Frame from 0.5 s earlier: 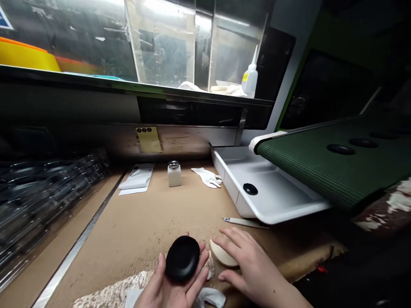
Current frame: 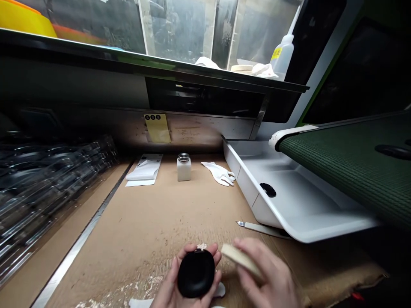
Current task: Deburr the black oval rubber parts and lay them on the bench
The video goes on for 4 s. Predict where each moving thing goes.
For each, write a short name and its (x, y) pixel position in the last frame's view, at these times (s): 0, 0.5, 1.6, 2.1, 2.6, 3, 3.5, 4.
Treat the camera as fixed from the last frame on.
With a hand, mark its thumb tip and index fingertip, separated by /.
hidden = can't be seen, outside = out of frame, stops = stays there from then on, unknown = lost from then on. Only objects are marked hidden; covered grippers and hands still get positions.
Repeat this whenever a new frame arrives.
black oval rubber part: hidden hidden (195, 274) (198, 276) (192, 285) (198, 278) (195, 279) (194, 276)
cream half-round felt pad: (241, 260) (208, 265) (212, 276) (215, 294) (195, 269) (226, 265) (204, 247) (195, 277)
right hand: (243, 267)/(233, 248) (216, 265)/(202, 257) (216, 284)/(203, 277) (220, 302)/(209, 292) (196, 276)/(186, 268) (227, 274)/(215, 263) (203, 250)/(198, 238) (199, 286)/(192, 270)

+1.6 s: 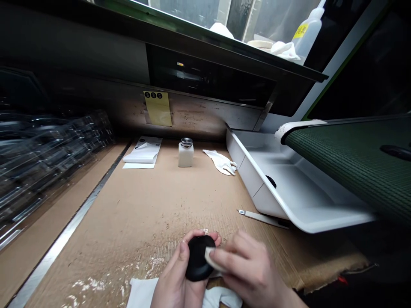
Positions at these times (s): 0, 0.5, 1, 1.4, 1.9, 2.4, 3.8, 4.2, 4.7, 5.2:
black oval rubber part: (199, 258) (201, 259) (196, 267) (202, 261) (198, 262) (197, 259) (203, 260) stops
cream half-round felt pad: (213, 259) (216, 276) (197, 252) (228, 250) (208, 232) (197, 260) (210, 269) (241, 244) (216, 267) (239, 218)
left hand: (187, 239)/(202, 233) (188, 240)/(205, 231) (182, 239)/(203, 235) (182, 238)/(205, 232) (184, 238)/(201, 230) (177, 239)/(202, 232) (181, 240)/(205, 236) (181, 238)/(204, 235) (184, 239)/(207, 232) (186, 237)/(206, 228)
right hand: (220, 267)/(207, 260) (226, 284)/(213, 275) (201, 259)/(190, 251) (233, 258)/(220, 248) (210, 235)/(205, 223) (205, 269)/(197, 253) (216, 280)/(208, 270) (245, 254)/(238, 242) (236, 274)/(224, 264) (247, 224)/(239, 217)

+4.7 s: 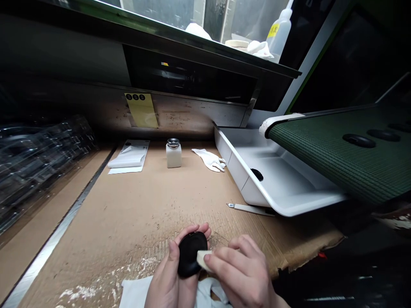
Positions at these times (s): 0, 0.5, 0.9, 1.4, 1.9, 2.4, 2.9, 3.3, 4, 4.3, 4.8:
cream half-round felt pad: (205, 260) (227, 212) (236, 246) (236, 246) (218, 248) (204, 244) (229, 250) (241, 252) stops
silver utility knife: (250, 210) (250, 210) (250, 210) (230, 217) (248, 220) (248, 220) (248, 220) (236, 216) (194, 250) (187, 252) (187, 250)
left hand: (172, 237)/(195, 228) (175, 235)/(194, 224) (170, 240)/(195, 226) (170, 242)/(194, 229) (173, 239)/(193, 229) (179, 237)/(193, 230) (185, 238)/(193, 230) (170, 242)/(185, 231) (165, 242)/(174, 228) (169, 242)/(178, 224) (170, 241)/(178, 225)
right hand: (221, 262)/(210, 255) (233, 216)/(225, 211) (241, 218)/(232, 209) (239, 225)/(228, 215) (224, 248)/(210, 234) (210, 245)/(197, 239) (232, 253)/(226, 231) (242, 215)/(236, 214) (202, 257)/(190, 237) (196, 259)/(185, 241) (195, 256)/(183, 239)

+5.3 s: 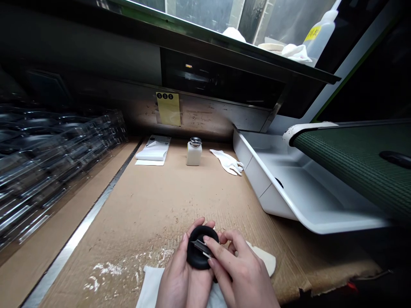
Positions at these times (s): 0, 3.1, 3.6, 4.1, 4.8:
black oval rubber part: (202, 247) (217, 195) stops
cream half-round felt pad: (263, 260) (263, 260) (261, 241) (225, 239) (225, 238)
silver utility knife: (205, 250) (276, 232) stops

